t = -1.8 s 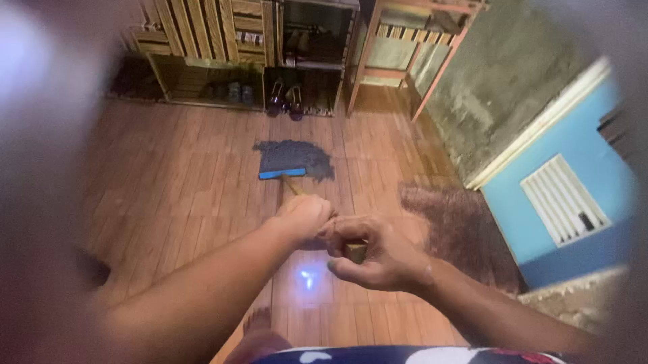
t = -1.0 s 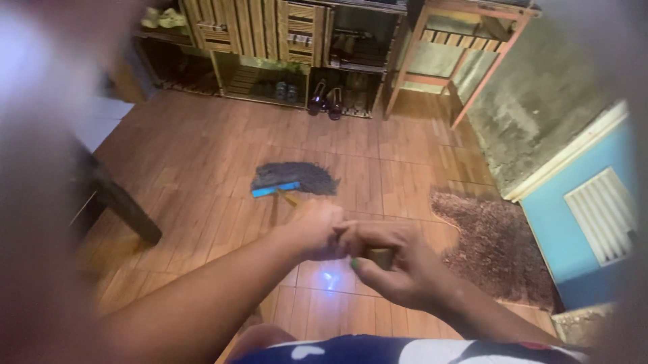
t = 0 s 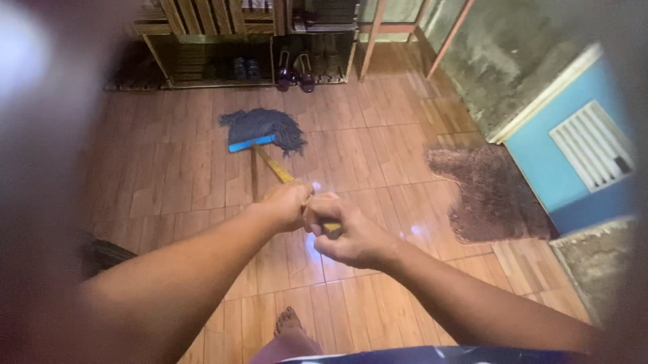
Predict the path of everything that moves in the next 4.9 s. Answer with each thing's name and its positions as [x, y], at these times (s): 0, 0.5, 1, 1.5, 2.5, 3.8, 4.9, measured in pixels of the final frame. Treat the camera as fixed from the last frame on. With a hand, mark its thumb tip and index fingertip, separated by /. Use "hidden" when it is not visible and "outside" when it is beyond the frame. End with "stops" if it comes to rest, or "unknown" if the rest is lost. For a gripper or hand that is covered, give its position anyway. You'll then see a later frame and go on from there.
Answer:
string mop with grey head, blue clamp and wooden handle: [255, 147] outside outside [297, 217] outside [430, 198] outside
left hand: [318, 220]/[309, 202] outside outside [334, 270]/[334, 228] outside [448, 259]/[468, 237] outside
right hand: [318, 240]/[323, 232] outside outside [310, 277]/[321, 275] unknown

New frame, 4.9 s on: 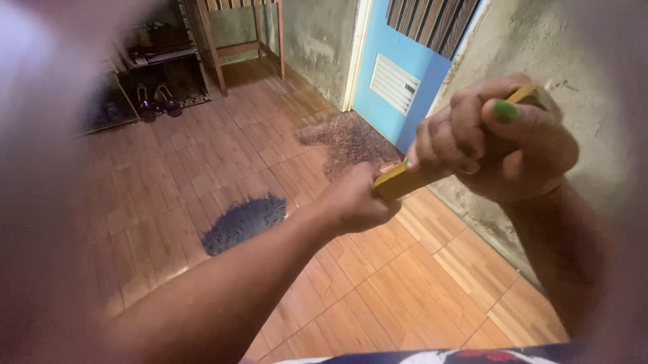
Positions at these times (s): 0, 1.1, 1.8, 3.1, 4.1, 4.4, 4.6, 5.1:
string mop with grey head, blue clamp and wooden handle: [257, 224] [45, 104] [117, 175] outside [100, 148] [183, 115] [183, 88] [222, 64]
left hand: [395, 198]/[387, 192] [103, 146]/[108, 138] [281, 124]/[280, 128] outside [205, 169]/[204, 160] [231, 137]/[255, 149] [238, 122]/[248, 95] [247, 103]/[254, 96]
right hand: [503, 110]/[495, 154] [56, 145]/[58, 133] [272, 62]/[260, 81] outside [105, 107]/[84, 110] [154, 107]/[142, 106] [179, 63]/[174, 63] [219, 77]/[219, 75]

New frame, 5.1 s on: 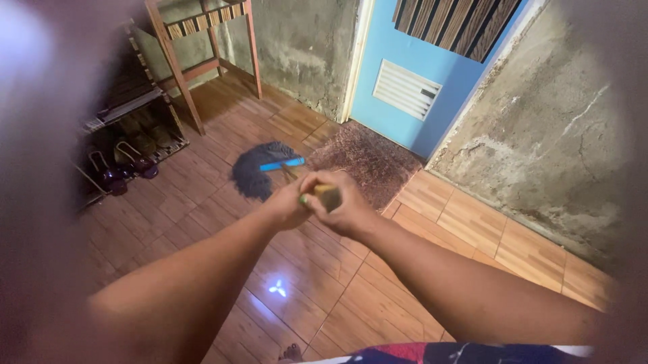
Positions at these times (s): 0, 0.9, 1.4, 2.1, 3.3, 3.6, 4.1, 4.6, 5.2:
string mop with grey head, blue clamp and wooden handle: [283, 166] outside [564, 305] outside outside outside outside hidden outside
left hand: [325, 204]/[324, 186] [577, 292]/[560, 280] [572, 312]/[578, 292] [638, 320]/[607, 304] outside outside outside outside outside
right hand: [306, 201]/[306, 197] outside outside outside outside outside unknown

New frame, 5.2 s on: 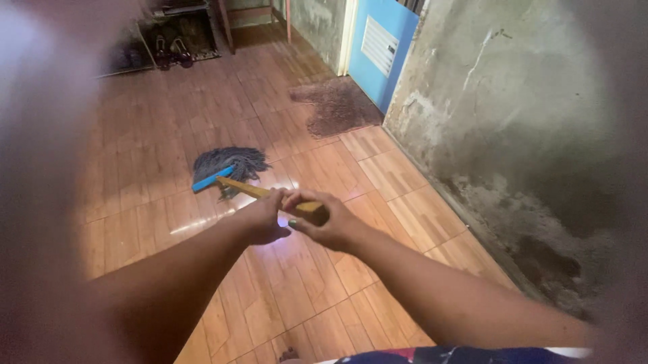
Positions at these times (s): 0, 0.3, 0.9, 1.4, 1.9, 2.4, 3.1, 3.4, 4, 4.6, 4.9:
string mop with grey head, blue clamp and wooden handle: [219, 179] [249, 192] [334, 231] [274, 128] [302, 149] [322, 159] [305, 167] [306, 173] [313, 177] [303, 172] [290, 262]
left hand: [291, 234]/[291, 197] [334, 217]/[325, 193] [399, 230]/[400, 212] [334, 154]/[326, 149] [382, 158]/[367, 150] [385, 169]/[377, 169] [370, 171]/[364, 170] [363, 182]/[355, 177] [376, 170]/[370, 169] [364, 177]/[357, 176] [394, 208]/[378, 205]
right hand: [290, 224]/[289, 212] [347, 223]/[342, 212] [448, 259]/[439, 257] [346, 152]/[337, 146] [412, 165]/[394, 160] [415, 185]/[400, 177] [385, 196]/[371, 185] [386, 204]/[374, 195] [400, 188]/[392, 179] [379, 209]/[371, 199] [467, 247]/[450, 235]

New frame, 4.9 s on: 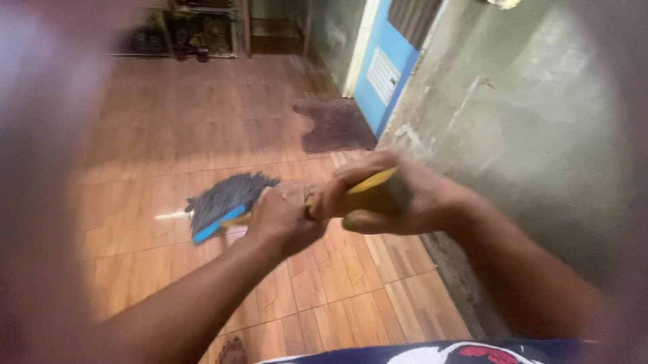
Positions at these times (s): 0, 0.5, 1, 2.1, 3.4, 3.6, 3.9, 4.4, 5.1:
string mop with grey head, blue clamp and wooden handle: [224, 224] [104, 240] [34, 181] outside outside outside outside outside outside
left hand: [327, 204]/[318, 202] [229, 244]/[216, 234] [120, 222]/[120, 186] [245, 300]/[241, 298] outside [13, 299]/[25, 265] [118, 303]/[159, 309] outside outside
right hand: [351, 226]/[339, 215] [218, 271]/[198, 266] [88, 210]/[75, 203] [271, 321]/[258, 322] outside outside outside outside outside

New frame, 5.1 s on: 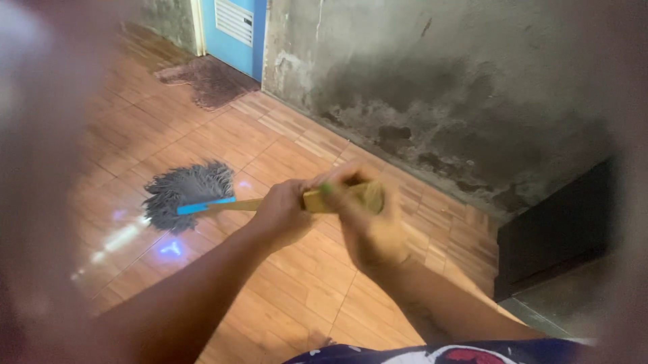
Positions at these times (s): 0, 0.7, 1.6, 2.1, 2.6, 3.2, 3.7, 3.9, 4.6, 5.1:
string mop with grey head, blue clamp and wooden handle: [210, 206] [205, 120] [316, 188] [363, 202] [248, 121] [248, 127] [321, 184] [303, 195] [113, 133] [93, 118]
left hand: [321, 209]/[321, 201] [269, 154]/[263, 155] [372, 184]/[360, 184] [411, 173]/[407, 175] [287, 154]/[275, 143] [290, 146]/[285, 142] [356, 175]/[352, 168] [336, 187]/[336, 174] [203, 177]/[168, 146] [185, 154]/[150, 131]
right hand: [324, 186]/[327, 199] [259, 130]/[275, 146] [419, 131]/[432, 155] [538, 79]/[542, 107] [302, 134]/[308, 139] [323, 102]/[339, 112] [478, 57]/[464, 105] [441, 96]/[438, 130] [169, 124]/[185, 129] [156, 125]/[172, 131]

